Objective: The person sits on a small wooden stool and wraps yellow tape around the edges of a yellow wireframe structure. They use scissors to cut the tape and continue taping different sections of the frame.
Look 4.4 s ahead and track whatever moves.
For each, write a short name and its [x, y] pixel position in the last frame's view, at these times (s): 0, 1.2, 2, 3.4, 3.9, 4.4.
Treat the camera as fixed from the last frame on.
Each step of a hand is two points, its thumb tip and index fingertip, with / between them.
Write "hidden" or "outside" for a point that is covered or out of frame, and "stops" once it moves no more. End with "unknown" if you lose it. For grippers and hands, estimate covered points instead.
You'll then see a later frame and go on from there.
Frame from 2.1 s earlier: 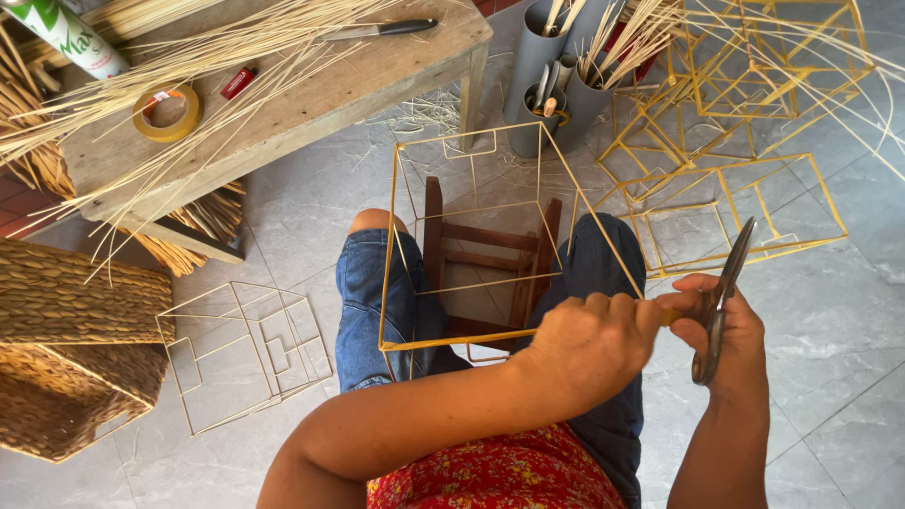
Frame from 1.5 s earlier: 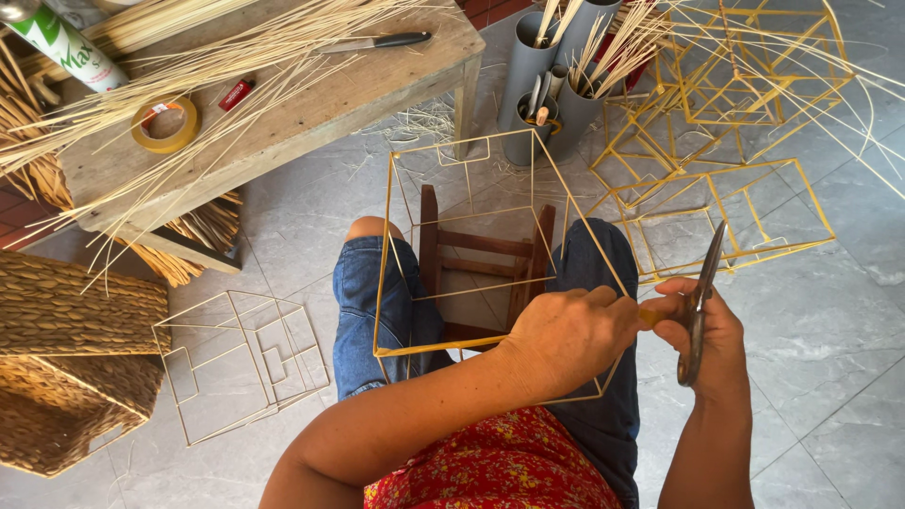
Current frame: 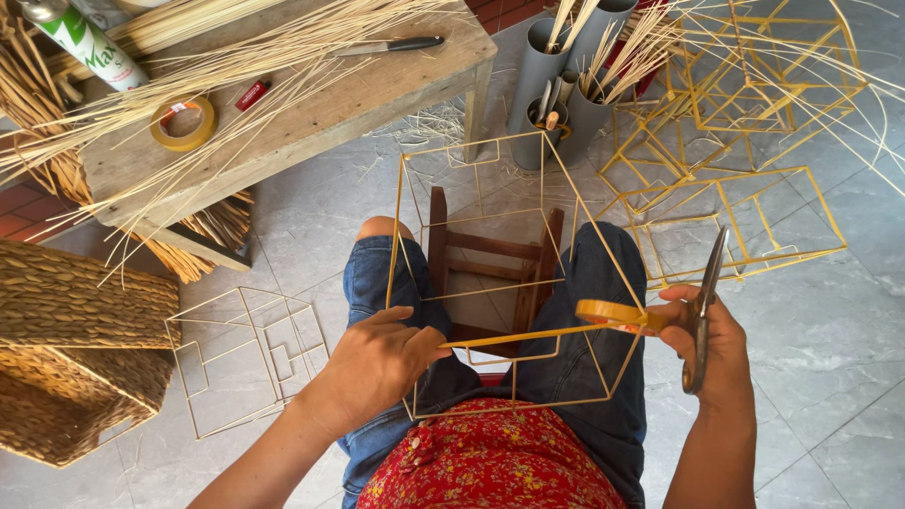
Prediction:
metal scissors: [703, 308] [768, 298] [598, 189] [297, 94] [309, 109] [309, 109]
yellow tape roll: [615, 315] hidden [651, 305] [651, 305] [632, 329] [669, 336]
left hand: [446, 356]/[426, 351] [626, 404]/[628, 331] [570, 301]/[568, 266] [337, 128]/[325, 107] [609, 366]/[619, 346] [623, 389]/[627, 363]
right hand: [661, 331]/[667, 294] [757, 344]/[709, 283] [574, 279]/[617, 206] [714, 289]/[710, 276] [644, 366]/[638, 331] [638, 302]/[638, 272]

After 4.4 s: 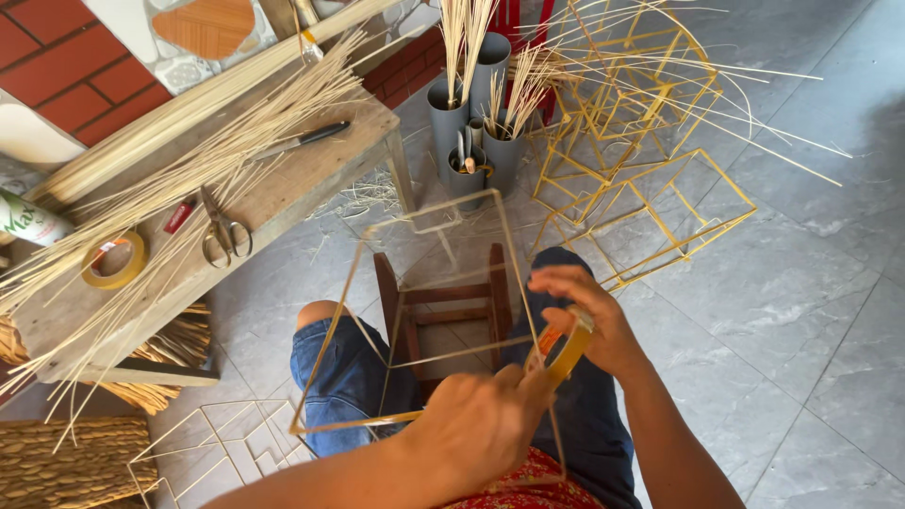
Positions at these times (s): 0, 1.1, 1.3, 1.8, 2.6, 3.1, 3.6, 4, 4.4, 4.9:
yellow tape roll: [561, 346] [343, 384] [322, 380] [471, 400] [703, 333] [681, 324] [588, 353] [613, 336] stops
yellow wire box frame: [431, 332] [460, 349] [458, 326] [443, 325] [449, 326] [447, 327] [447, 328] [454, 324] [454, 322] [442, 325]
left hand: [542, 406]/[540, 380] [285, 386]/[290, 372] [279, 385]/[279, 368] [287, 391]/[290, 373] [262, 390]/[269, 378] [259, 391]/[254, 361] [361, 377]/[358, 371] [467, 355]/[446, 357] [384, 368]/[369, 363] [601, 382]/[590, 354]
right hand: [546, 317]/[538, 290] [371, 388]/[376, 358] [372, 392]/[375, 364] [534, 478]/[514, 408] [687, 340]/[704, 333] [665, 326]/[683, 321] [583, 345]/[573, 327] [479, 356]/[477, 346] [562, 350]/[559, 336] [632, 320]/[625, 296]

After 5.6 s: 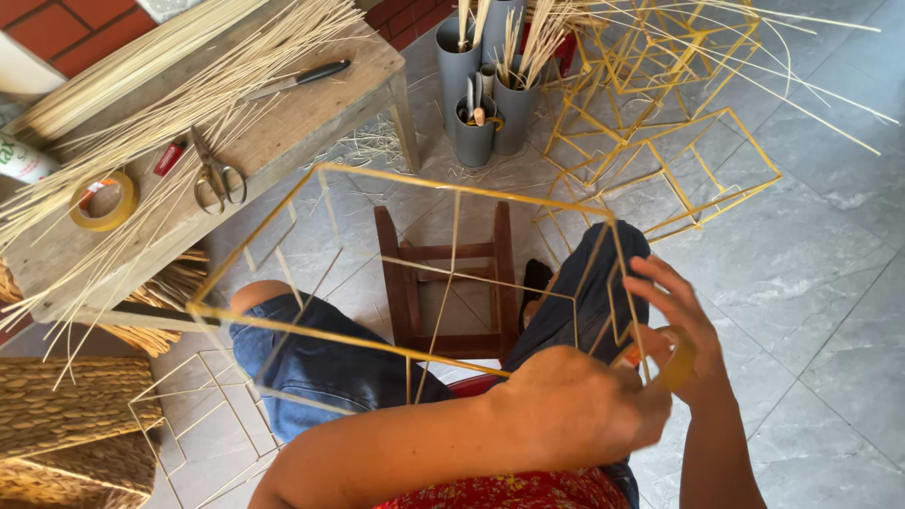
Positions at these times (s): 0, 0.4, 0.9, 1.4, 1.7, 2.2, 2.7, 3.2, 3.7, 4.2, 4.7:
yellow tape roll: [662, 362] [562, 385] [442, 383] [606, 426] [722, 382] [659, 338] [649, 334] hidden hidden hidden [595, 375]
yellow wire box frame: [438, 297] [523, 301] [431, 303] [444, 311] [450, 310] [463, 304] [462, 303] [456, 304] [452, 302] [455, 305] [457, 308]
left hand: [645, 420]/[633, 407] [494, 431]/[456, 409] [366, 392]/[367, 372] [365, 394]/[368, 371] [365, 379]/[363, 368] [354, 373]/[353, 369] [355, 373]/[354, 364] [410, 371]/[406, 364] [463, 362]/[429, 367] [588, 365]/[589, 342] [589, 348]/[578, 344]
right hand: [635, 329]/[635, 289] [570, 354]/[591, 338] [456, 394]/[465, 363] outside/[625, 453] [728, 447]/[731, 414] [639, 362]/[668, 349] [638, 357]/[657, 343] [527, 364]/[516, 338] [521, 366]/[505, 328] [613, 376]/[612, 334] [583, 388]/[576, 355]

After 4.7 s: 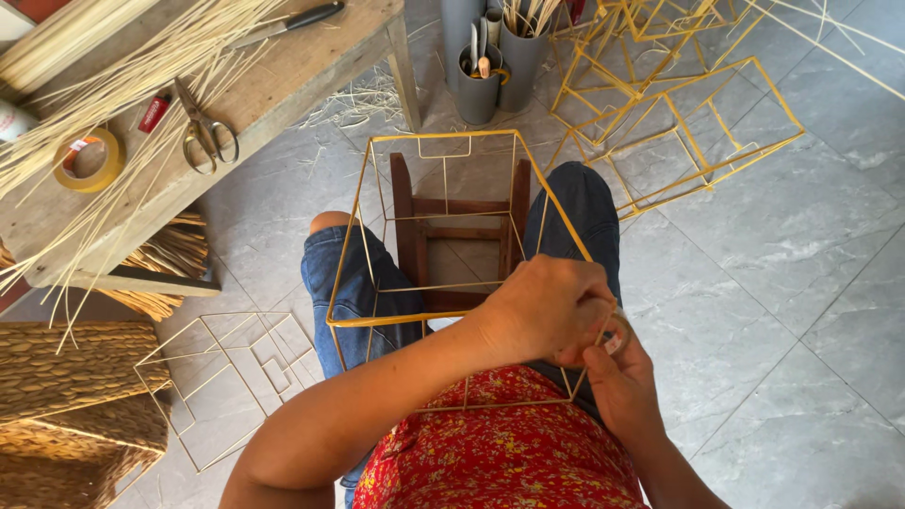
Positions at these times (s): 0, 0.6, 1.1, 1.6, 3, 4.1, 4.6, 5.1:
yellow tape roll: [611, 336] [563, 263] [446, 251] [437, 221] [702, 237] [587, 270] [563, 252] [595, 273]
yellow wire box frame: [467, 269] [453, 250] [462, 240] [434, 260] [471, 242] stops
left hand: [606, 308]/[594, 304] [504, 239]/[497, 255] [375, 258]/[393, 286] [397, 258]/[363, 258] [369, 288]/[377, 263] [412, 285]/[411, 256] [481, 278]/[442, 278] [574, 290]/[579, 258]
right hand: [595, 350]/[589, 317] [558, 286]/[571, 267] [462, 277]/[462, 253] [439, 230]/[439, 180] [698, 241]/[716, 205] [587, 265]/[583, 238] [549, 252]/[544, 232] [592, 299]/[608, 258]

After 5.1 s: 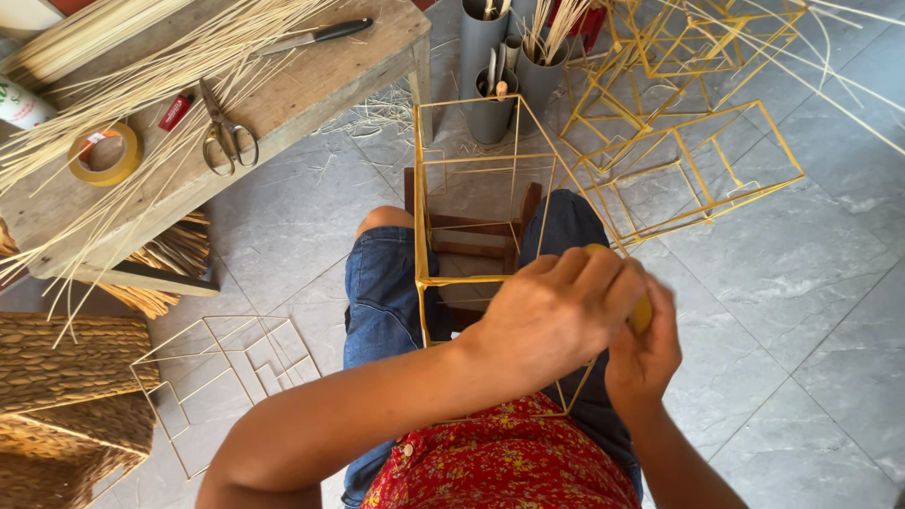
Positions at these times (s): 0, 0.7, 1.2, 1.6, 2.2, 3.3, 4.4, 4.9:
yellow tape roll: [625, 294] [504, 231] [448, 307] [441, 303] [422, 292] [695, 276] [642, 277] [642, 277]
yellow wire box frame: [509, 254] [445, 245] [494, 263] [488, 266] [469, 265] [491, 260] [489, 259] [497, 255]
left hand: [609, 309]/[618, 279] [438, 240]/[447, 236] [377, 315]/[398, 347] [389, 312]/[364, 306] [399, 311]/[380, 308] [390, 330]/[382, 323] [480, 326]/[485, 299] [490, 319]/[468, 311]
right hand: [616, 319]/[633, 281] [508, 284]/[503, 254] [472, 336]/[450, 308] [450, 317]/[457, 290] [433, 315]/[417, 265] [677, 275]/[686, 249] [535, 314]/[506, 287] [531, 306]/[514, 277]

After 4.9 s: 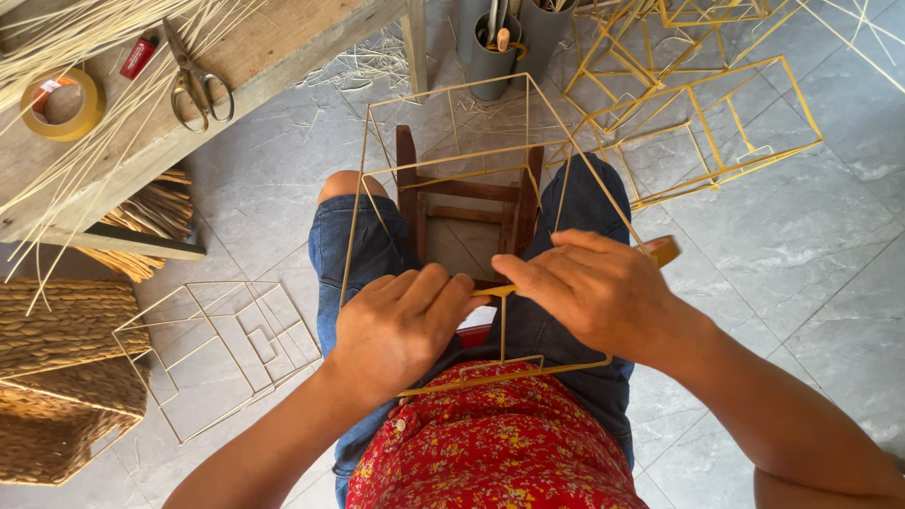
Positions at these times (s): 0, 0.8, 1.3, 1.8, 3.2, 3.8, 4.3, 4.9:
yellow tape roll: [655, 253] [595, 260] [676, 257] [509, 301] [755, 323] [814, 286] [787, 271] [716, 265]
yellow wire box frame: [488, 233] [481, 244] [472, 248] [406, 322] [473, 241] [482, 254] [491, 253] [501, 245]
left hand: [479, 303]/[455, 294] [629, 280]/[627, 265] [594, 300]/[597, 287] [442, 383]/[406, 362] [304, 330]/[298, 314] [269, 343]/[271, 332] [277, 343]/[278, 332] [395, 335]/[399, 307]
right hand: [524, 289]/[506, 258] [635, 268]/[639, 229] [649, 208]/[646, 195] [510, 268]/[518, 245] [712, 373]/[724, 330] [782, 312]/[825, 313] [759, 289]/[792, 284] [594, 304]/[585, 272]

